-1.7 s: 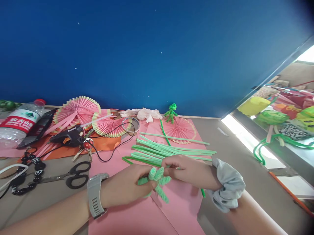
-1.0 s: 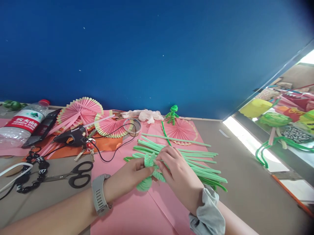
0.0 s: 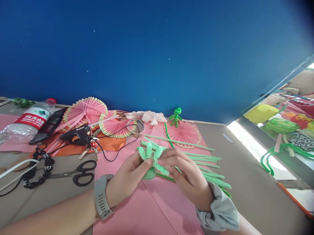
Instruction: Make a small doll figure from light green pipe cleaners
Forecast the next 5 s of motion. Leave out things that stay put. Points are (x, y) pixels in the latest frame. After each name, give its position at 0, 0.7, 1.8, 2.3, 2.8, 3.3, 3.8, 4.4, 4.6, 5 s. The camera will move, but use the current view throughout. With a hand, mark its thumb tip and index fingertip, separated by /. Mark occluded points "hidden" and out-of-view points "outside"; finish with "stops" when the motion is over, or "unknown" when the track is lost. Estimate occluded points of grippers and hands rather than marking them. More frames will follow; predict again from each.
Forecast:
light green pipe cleaner doll: (152, 161) (158, 185) (151, 165) (156, 167) (160, 177) (155, 157) (156, 167) (158, 179) (159, 176) (155, 164)
left hand: (153, 158)/(156, 160) (162, 185)/(160, 192) (157, 163)/(158, 169) (158, 166)/(160, 172) (162, 175)/(158, 183) (154, 159)/(154, 164) (157, 165)/(160, 168) (159, 180)/(157, 184) (158, 176)/(156, 182) (154, 164)/(154, 168)
right hand: (169, 166)/(159, 165) (163, 175)/(167, 176) (161, 166)/(160, 174) (166, 164)/(170, 171) (163, 168)/(167, 174) (166, 154)/(168, 165) (163, 165)/(165, 169) (160, 173)/(161, 174) (162, 169)/(162, 174) (162, 161)/(168, 173)

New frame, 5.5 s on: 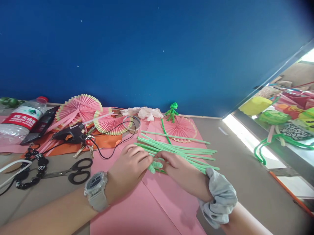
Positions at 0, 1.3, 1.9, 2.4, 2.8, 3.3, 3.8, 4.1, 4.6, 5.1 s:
light green pipe cleaner doll: (155, 166) (149, 160) (145, 176) (156, 159) (157, 169) (158, 170) (154, 164) (155, 170) (154, 164) (151, 169)
left hand: (146, 164)/(153, 163) (150, 155)/(153, 161) (147, 163)/(152, 176) (153, 162)/(154, 165) (148, 166)/(155, 164) (148, 167)/(153, 165) (153, 164)/(152, 169) (156, 172)/(154, 173) (154, 166)/(153, 168) (152, 162)/(158, 170)
right hand: (160, 161)/(155, 164) (161, 157)/(154, 156) (163, 168)/(154, 168) (165, 151)/(162, 158) (155, 155)/(162, 164) (155, 161)/(165, 169) (160, 162)/(158, 168) (160, 162)/(163, 173) (158, 163)/(157, 170) (155, 167)/(157, 169)

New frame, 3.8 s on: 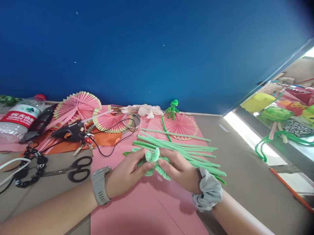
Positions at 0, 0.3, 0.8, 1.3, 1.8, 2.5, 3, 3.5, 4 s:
light green pipe cleaner doll: (154, 161) (155, 167) (154, 161) (151, 166) (150, 159) (146, 155) (148, 141) (144, 144) (143, 142)
left hand: (153, 161)/(152, 166) (156, 169)/(154, 170) (154, 163)/(152, 165) (152, 159)/(158, 167) (152, 155)/(150, 162) (149, 152)/(147, 155) (146, 145)/(148, 140) (147, 146)/(146, 146) (145, 142)/(146, 142)
right hand: (160, 160)/(158, 165) (159, 159)/(163, 170) (158, 160)/(157, 167) (155, 164)/(157, 167) (155, 162)/(159, 168) (155, 157)/(154, 160) (156, 151)/(157, 154) (150, 156)/(152, 159) (153, 154)/(152, 157)

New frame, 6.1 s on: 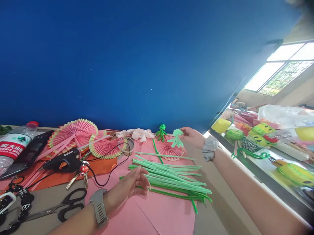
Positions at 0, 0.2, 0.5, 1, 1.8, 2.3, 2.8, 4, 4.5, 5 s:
light green pipe cleaner: hidden hidden hidden hidden hidden (157, 177) (148, 175) hidden hidden (134, 176)
left hand: (138, 169)/(147, 175) (139, 169)/(147, 176) (139, 169)/(147, 177) (116, 157)/(121, 164) (131, 162)/(132, 168) (133, 163)/(129, 155) (136, 168)/(139, 166) unknown
right hand: (177, 136)/(177, 132) (177, 127)/(175, 125) (181, 127)/(184, 121) (150, 180)/(150, 181) (160, 170)/(150, 163) (158, 175)/(149, 171) (154, 180)/(146, 175) (154, 177)/(150, 174) (157, 167)/(156, 169) (212, 165)/(208, 170)

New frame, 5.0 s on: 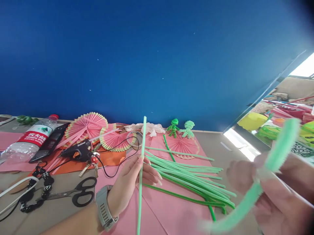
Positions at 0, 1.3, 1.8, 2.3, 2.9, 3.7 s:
light green pipe cleaner: (141, 171) (160, 187) (157, 197) (149, 199) (152, 199) (152, 195)
light green pipe cleaner: (259, 185) (164, 193) (159, 197) (151, 199) (154, 200) (154, 196)
left hand: (143, 158)/(149, 162) (164, 187)/(169, 196) (168, 193)/(170, 206) (160, 177)/(156, 195) (161, 181)/(159, 198) (161, 181)/(158, 195)
right hand: (246, 171)/(240, 177) (170, 158)/(165, 163) (164, 166)/(153, 171) (160, 171)/(151, 165) (162, 169)/(151, 165) (170, 161)/(165, 173)

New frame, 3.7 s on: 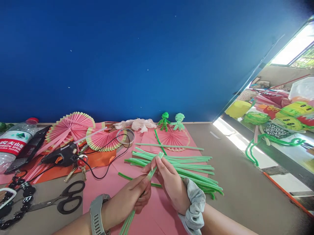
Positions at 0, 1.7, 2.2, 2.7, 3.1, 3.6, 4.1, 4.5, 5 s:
light green pipe cleaner: (140, 193) (131, 183) (124, 188) outside outside outside outside outside outside
light green pipe cleaner: (142, 194) (134, 182) (126, 187) (139, 231) outside outside outside outside outside
left hand: (150, 177)/(147, 192) (131, 165)/(133, 177) (110, 146)/(111, 154) (138, 168)/(142, 186) (149, 181)/(158, 173) (144, 181)/(147, 167) (146, 183)/(153, 180) (146, 182)/(152, 176) (144, 177)/(153, 180)

